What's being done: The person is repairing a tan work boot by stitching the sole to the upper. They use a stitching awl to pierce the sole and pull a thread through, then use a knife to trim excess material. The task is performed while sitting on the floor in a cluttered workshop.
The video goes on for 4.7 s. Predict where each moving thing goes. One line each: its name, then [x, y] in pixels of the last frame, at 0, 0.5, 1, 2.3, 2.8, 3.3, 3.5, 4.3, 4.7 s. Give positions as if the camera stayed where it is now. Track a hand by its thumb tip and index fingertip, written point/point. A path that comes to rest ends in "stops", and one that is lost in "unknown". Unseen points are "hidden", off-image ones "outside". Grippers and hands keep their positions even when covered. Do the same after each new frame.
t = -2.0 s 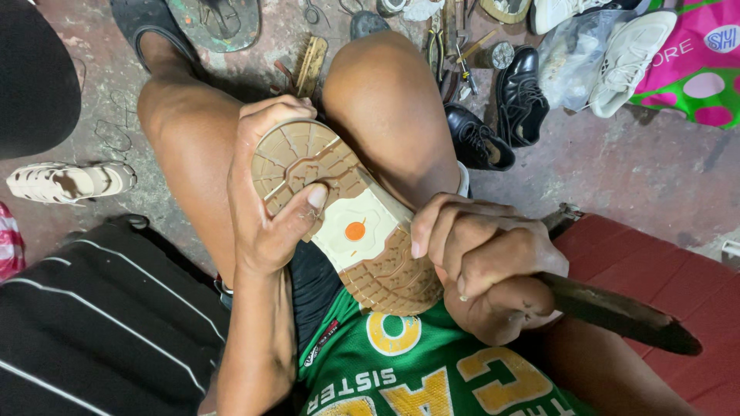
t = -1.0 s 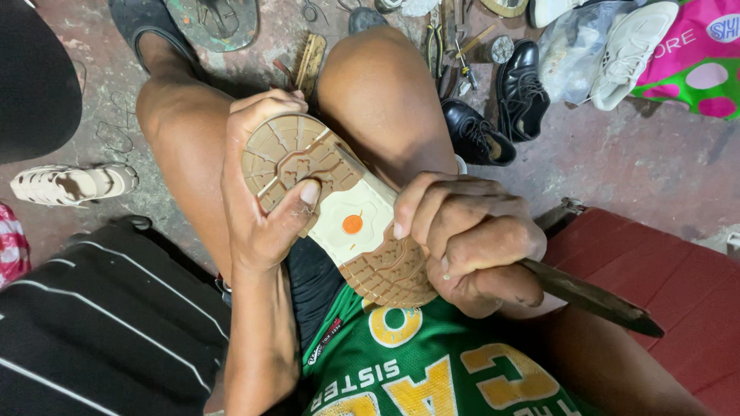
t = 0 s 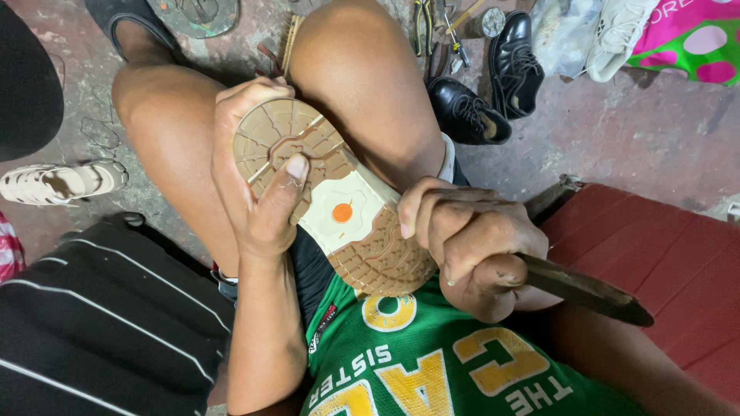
tan work boot: [333, 199] [336, 197] [334, 201] [331, 205] [338, 213] [341, 211] stops
long knife with dark handle: [532, 270] [544, 271] [537, 270] [376, 249] [397, 275] [391, 258] [389, 254] [395, 247] [391, 245]
left hand: [303, 164]/[283, 106] [307, 166]/[281, 99] [307, 177]/[281, 99] [278, 223]/[233, 145] [294, 216]/[250, 142] [289, 216]/[244, 133] [287, 216]/[237, 135] [284, 212]/[242, 139] [292, 217]/[244, 136]
right hand: [515, 282]/[452, 270] [484, 268]/[463, 266] [514, 291]/[447, 260] outside/[392, 364] [374, 405]/[419, 398] [349, 411]/[385, 372] outside/[389, 372] outside/[400, 362] outside/[396, 365]

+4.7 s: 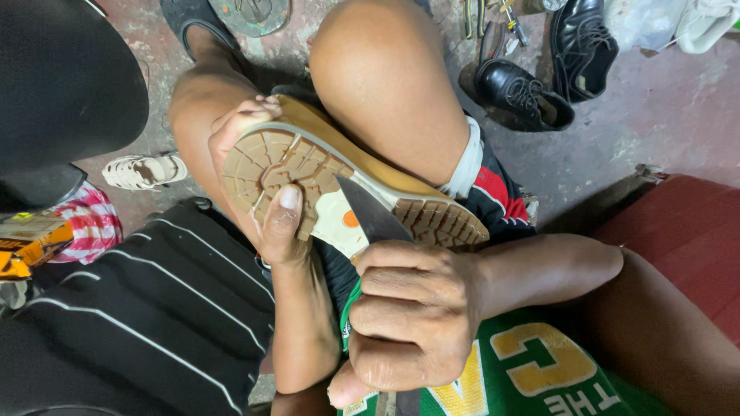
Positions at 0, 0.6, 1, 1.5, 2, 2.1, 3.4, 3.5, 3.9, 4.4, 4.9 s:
tan work boot: [345, 188] [343, 190] [343, 190] [344, 190] [349, 183] [350, 184] [340, 178] [342, 184] [342, 198] [336, 201] [334, 208]
long knife with dark handle: [382, 224] [376, 215] [387, 222] [378, 221] [378, 211] [372, 205] [364, 199] [367, 204] [375, 210] [392, 265] [548, 268]
left hand: [293, 196]/[254, 123] [292, 195]/[261, 127] [294, 190]/[261, 124] [299, 193]/[262, 123] [309, 195]/[270, 122] [306, 191]/[270, 121] [297, 189]/[257, 117] [295, 187]/[255, 115] [295, 187]/[265, 117] [291, 193]/[257, 122] [281, 197]/[254, 127]
right hand: [330, 404]/[377, 339] [348, 407]/[382, 325] [352, 413]/[397, 339] [329, 406]/[390, 339] [314, 396]/[374, 332] [310, 387]/[372, 326] [345, 384]/[378, 311] [343, 387]/[379, 320] [364, 388]/[390, 320] [395, 383]/[393, 297] [562, 307]/[466, 277]

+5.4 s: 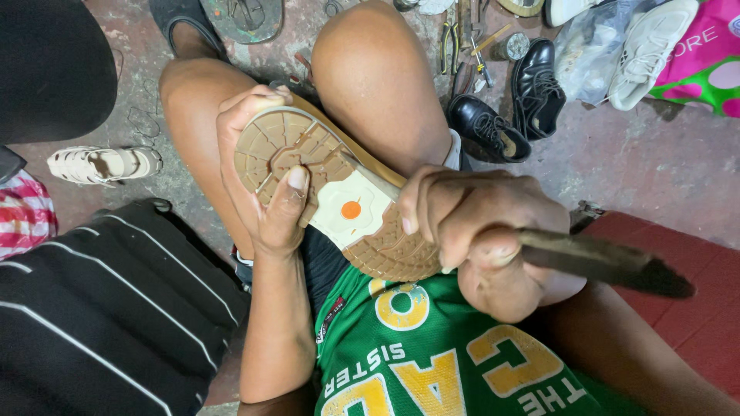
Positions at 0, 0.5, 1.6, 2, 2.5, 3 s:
tan work boot: [342, 195] [332, 196] [312, 279] [320, 272] [359, 232] [351, 218]
long knife with dark handle: [534, 246] [506, 285] [405, 188] [423, 198] [627, 249] [563, 216]
left hand: [305, 177]/[275, 111] [293, 178]/[271, 110] [276, 271]/[245, 158] [255, 246]/[258, 148] [333, 196]/[327, 131] [325, 190]/[318, 128]
right hand: [508, 253]/[455, 257] [488, 323]/[431, 273] [347, 206]/[365, 213] [365, 216]/[365, 215] [732, 265]/[590, 265] [634, 231]/[520, 256]

